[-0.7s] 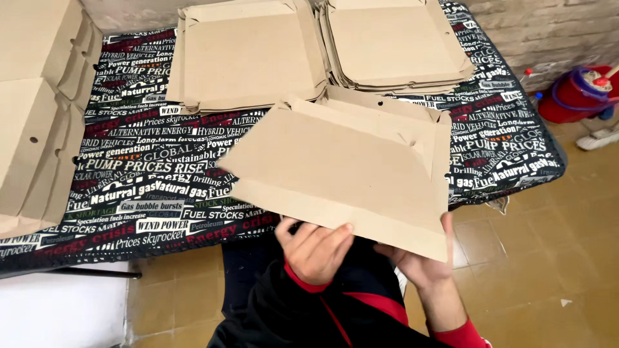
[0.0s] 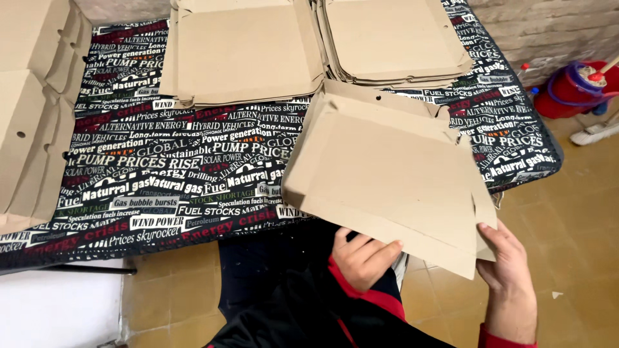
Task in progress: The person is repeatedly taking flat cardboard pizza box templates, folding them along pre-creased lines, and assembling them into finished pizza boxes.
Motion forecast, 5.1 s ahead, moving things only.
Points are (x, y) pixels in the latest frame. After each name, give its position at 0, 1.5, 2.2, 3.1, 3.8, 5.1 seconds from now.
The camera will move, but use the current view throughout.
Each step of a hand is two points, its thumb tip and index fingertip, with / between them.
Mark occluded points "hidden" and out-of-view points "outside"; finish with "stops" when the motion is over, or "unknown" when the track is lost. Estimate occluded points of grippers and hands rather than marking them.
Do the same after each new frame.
brown cardboard pizza box template: (389, 179) (391, 176) (390, 178) (368, 170) (379, 160) (394, 148)
left hand: (398, 242)/(399, 246) (368, 234)/(375, 238) (302, 209)/(302, 195) (281, 209)/(279, 198) (297, 222)/(292, 211) (341, 205)/(338, 203)
right hand: (480, 227)/(473, 207) (469, 220)/(453, 217) (458, 232)/(448, 225) (433, 219)/(451, 211) (408, 233)/(404, 226) (402, 217)/(423, 188)

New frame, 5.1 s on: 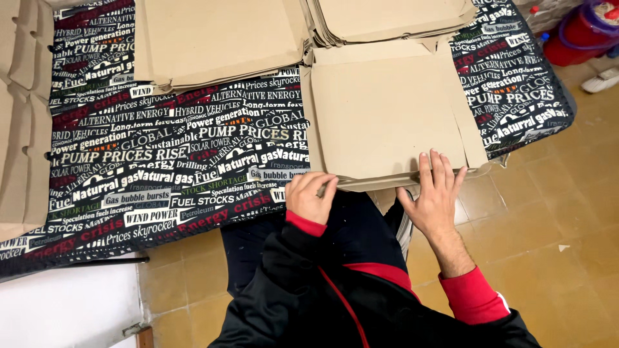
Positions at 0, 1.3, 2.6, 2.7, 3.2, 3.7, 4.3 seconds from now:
brown cardboard pizza box template: (389, 114) (392, 110) (342, 175) (343, 175) (271, 130) (275, 120) (278, 116)
left hand: (336, 180)/(333, 178) (314, 184)/(315, 178) (260, 206)/(267, 200) (258, 205)/(267, 199) (231, 218)/(236, 216) (315, 187)/(318, 179) (243, 197)/(214, 184)
right hand: (401, 187)/(422, 155) (386, 178)/(398, 158) (341, 257)/(334, 259) (346, 253)/(334, 256) (334, 233)/(325, 221) (324, 200)/(319, 180) (323, 195)/(323, 169)

